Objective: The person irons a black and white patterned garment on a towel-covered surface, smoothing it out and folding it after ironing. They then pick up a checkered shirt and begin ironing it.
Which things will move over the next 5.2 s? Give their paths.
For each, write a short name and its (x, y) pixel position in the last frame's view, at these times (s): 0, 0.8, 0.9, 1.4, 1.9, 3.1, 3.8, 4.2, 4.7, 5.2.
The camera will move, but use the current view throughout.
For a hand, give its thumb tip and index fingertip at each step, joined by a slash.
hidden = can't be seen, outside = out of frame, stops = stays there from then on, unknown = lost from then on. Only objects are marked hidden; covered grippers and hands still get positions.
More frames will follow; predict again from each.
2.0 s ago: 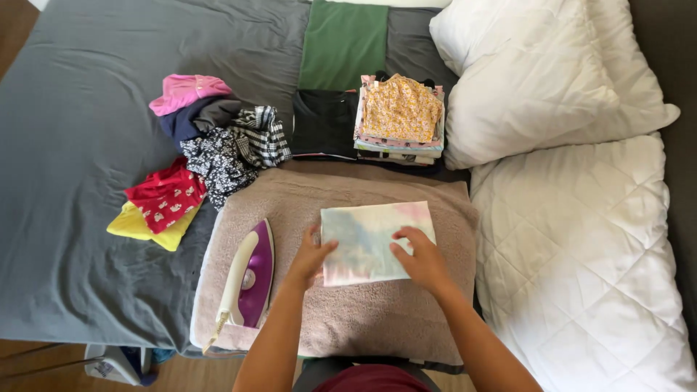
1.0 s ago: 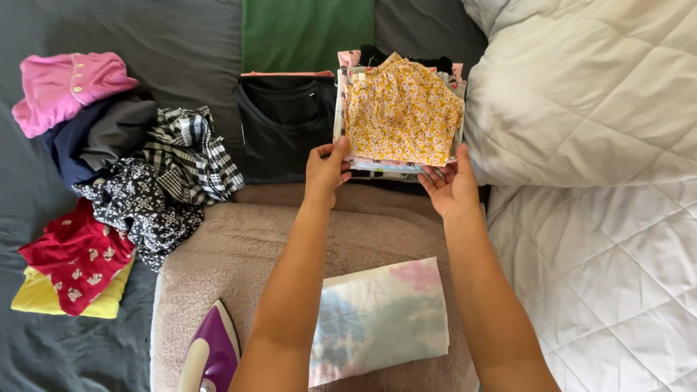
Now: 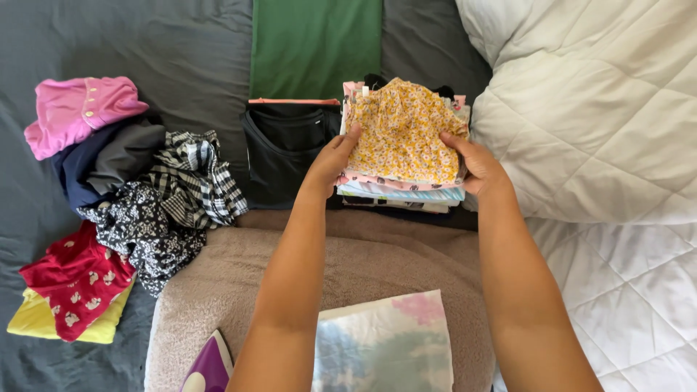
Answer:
folded pastel tie-dye cloth: (383, 346) (383, 346) (383, 346) (383, 346) (379, 355) (385, 190) (363, 172) hidden hidden hidden
stack of folded clothes with yellow floral top: (403, 135) (389, 315) (380, 337) (367, 344) (370, 339) (392, 131) (371, 115) (407, 125) stops
black and white patterned shorts: (144, 232) (144, 232) (144, 232) (144, 232) (144, 232) (144, 232) (144, 232) (144, 232) (144, 232) (297, 260)
left hand: (359, 125)/(357, 139) (341, 328)/(333, 299) (336, 353)/(327, 333) (340, 352)/(314, 320) (342, 352)/(307, 326) (352, 120)/(336, 111) (326, 149)/(296, 115) (215, 211)/(200, 200) (172, 238)/(166, 217) outside/(180, 328)
right hand: (445, 134)/(444, 138) (446, 304)/(455, 249) (435, 317)/(438, 278) (392, 323)/(417, 289) (407, 316)/(437, 293) (432, 131)/(468, 118) (387, 150)/(426, 123) (298, 215)/(295, 195) (245, 268)/(242, 247) (306, 285)/(340, 250)

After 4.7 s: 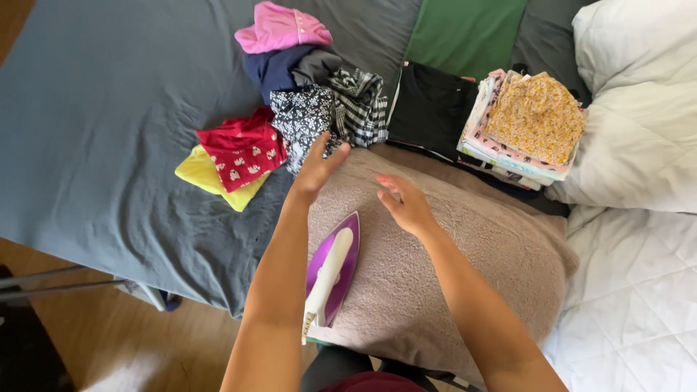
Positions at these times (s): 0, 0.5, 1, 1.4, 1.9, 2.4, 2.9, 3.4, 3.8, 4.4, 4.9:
black and white patterned shorts: (303, 122) (440, 189) (497, 287) (454, 250) (442, 245) (424, 258) (516, 270) (472, 268) (484, 270) (456, 248) (451, 254)
left hand: (351, 144)/(328, 136) (447, 269)/(437, 164) (479, 234)/(489, 224) (395, 219)/(397, 208) (422, 305)/(431, 294) (380, 279)/(368, 269) (563, 316)/(613, 310) (394, 298)/(380, 290) (400, 275)/(401, 273) (368, 292)/(368, 270) (385, 308)/(400, 286)
right hand: (377, 194)/(377, 179) (474, 194)/(480, 192) (557, 334)/(590, 326) (532, 323)/(559, 315) (497, 323)/(512, 293) outside/(538, 369) (568, 356)/(583, 348) (521, 345)/(537, 343) (561, 331)/(575, 339) (516, 342)/(524, 334) (458, 339)/(464, 318)

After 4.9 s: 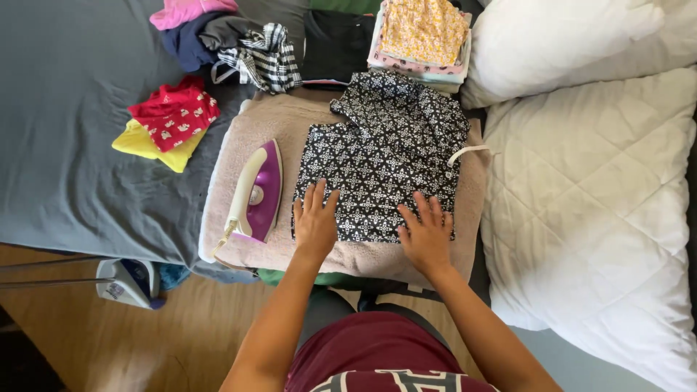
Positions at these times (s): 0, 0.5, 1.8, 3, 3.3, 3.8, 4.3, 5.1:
purple and white iron: (256, 194) (256, 194) (307, 207) (325, 196) (336, 195) (354, 197) (326, 192) (324, 203)
left hand: (326, 216)/(335, 192) (309, 143)/(301, 150) (324, 184)/(322, 161) (345, 193)/(344, 172) (363, 199)/(367, 179) (385, 206)/(394, 185) (349, 189)/(342, 167) (349, 205)/(344, 181)
right hand: (401, 228)/(400, 207) (332, 226)/(328, 202) (429, 200)/(448, 209) (437, 215)/(438, 188) (439, 222)/(442, 185) (434, 221)/(439, 182) (433, 224)/(440, 183) (425, 235)/(430, 212)

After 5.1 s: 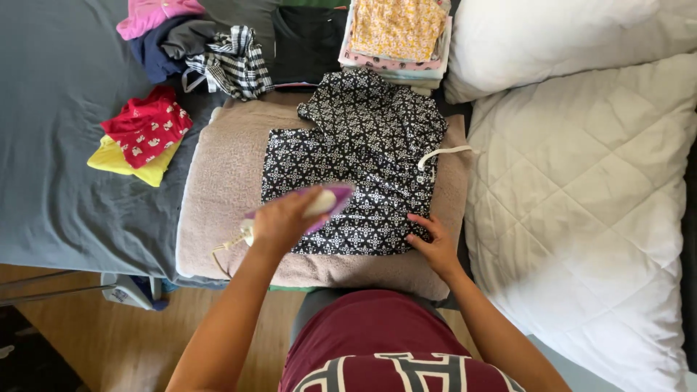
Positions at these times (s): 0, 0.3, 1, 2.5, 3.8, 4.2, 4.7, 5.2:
purple and white iron: (297, 212) (294, 223) (322, 222) (319, 212) (290, 207) (264, 178) (338, 215) (274, 203)
left hand: (324, 213)/(317, 189) (327, 230)/(326, 205) (352, 234)/(357, 209) (337, 204)/(327, 182) (313, 195)/(304, 174) (289, 174)/(274, 148) (368, 225)/(380, 204) (295, 192)/(284, 173)
right hand: (404, 241)/(409, 216) (408, 245)/(410, 215) (403, 248)/(409, 211) (414, 244)/(416, 208) (371, 251)/(362, 225) (422, 206)/(445, 200) (420, 201)/(431, 204) (421, 208)/(432, 209)

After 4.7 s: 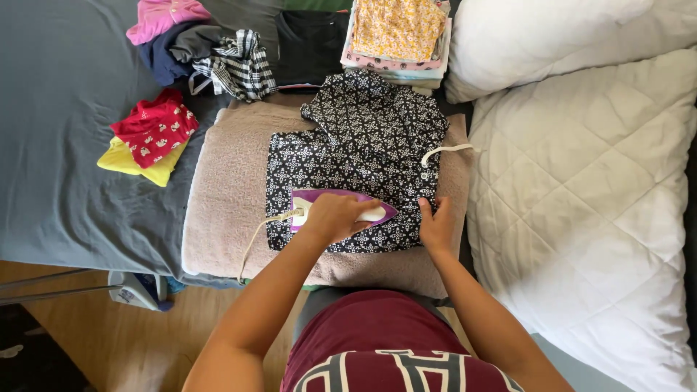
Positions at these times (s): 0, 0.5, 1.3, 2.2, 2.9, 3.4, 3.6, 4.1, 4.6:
purple and white iron: (340, 211) (276, 199) (265, 203) (347, 208) (338, 213) stops
left hand: (369, 222)/(381, 201) (297, 189)/(286, 170) (282, 189)/(266, 174) (377, 216)/(382, 192) (398, 208)/(392, 189) (417, 192)/(423, 190) (414, 187)/(433, 169) (418, 195)/(428, 163) (414, 194)/(428, 166)
right hand: (421, 198)/(433, 202) (423, 205)/(434, 206) (442, 188)/(443, 198) (449, 193)/(449, 195) (450, 193)/(450, 192) (439, 200)/(444, 209) (452, 202)/(451, 210) (442, 185)/(453, 192) (434, 181)/(441, 182)

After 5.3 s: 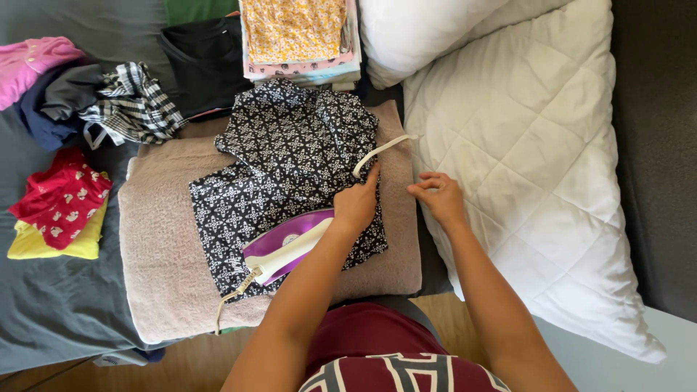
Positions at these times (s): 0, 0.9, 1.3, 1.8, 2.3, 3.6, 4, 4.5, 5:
black and white patterned shorts: (290, 181) (290, 181) (290, 181) (290, 181) (290, 181) (319, 193) (321, 196) (329, 191) (326, 192)
purple and white iron: (290, 246) (249, 246) (215, 241) (244, 238) (172, 246) (157, 251) stops
left hand: (368, 198)/(374, 166) (266, 233)/(249, 218) (234, 224)/(217, 211) (266, 222)/(249, 206) (183, 218)/(157, 212) (240, 146)/(240, 142) (251, 107)/(250, 101) (277, 91)/(273, 91) (263, 85)/(251, 89)
right hand: (409, 190)/(415, 185) (382, 202)/(381, 191) (347, 260)/(336, 225) (358, 261)/(349, 225) (379, 242)/(360, 235) (388, 126)/(397, 117) (369, 136)/(378, 120) (403, 133)/(404, 131) (407, 132)/(426, 130)

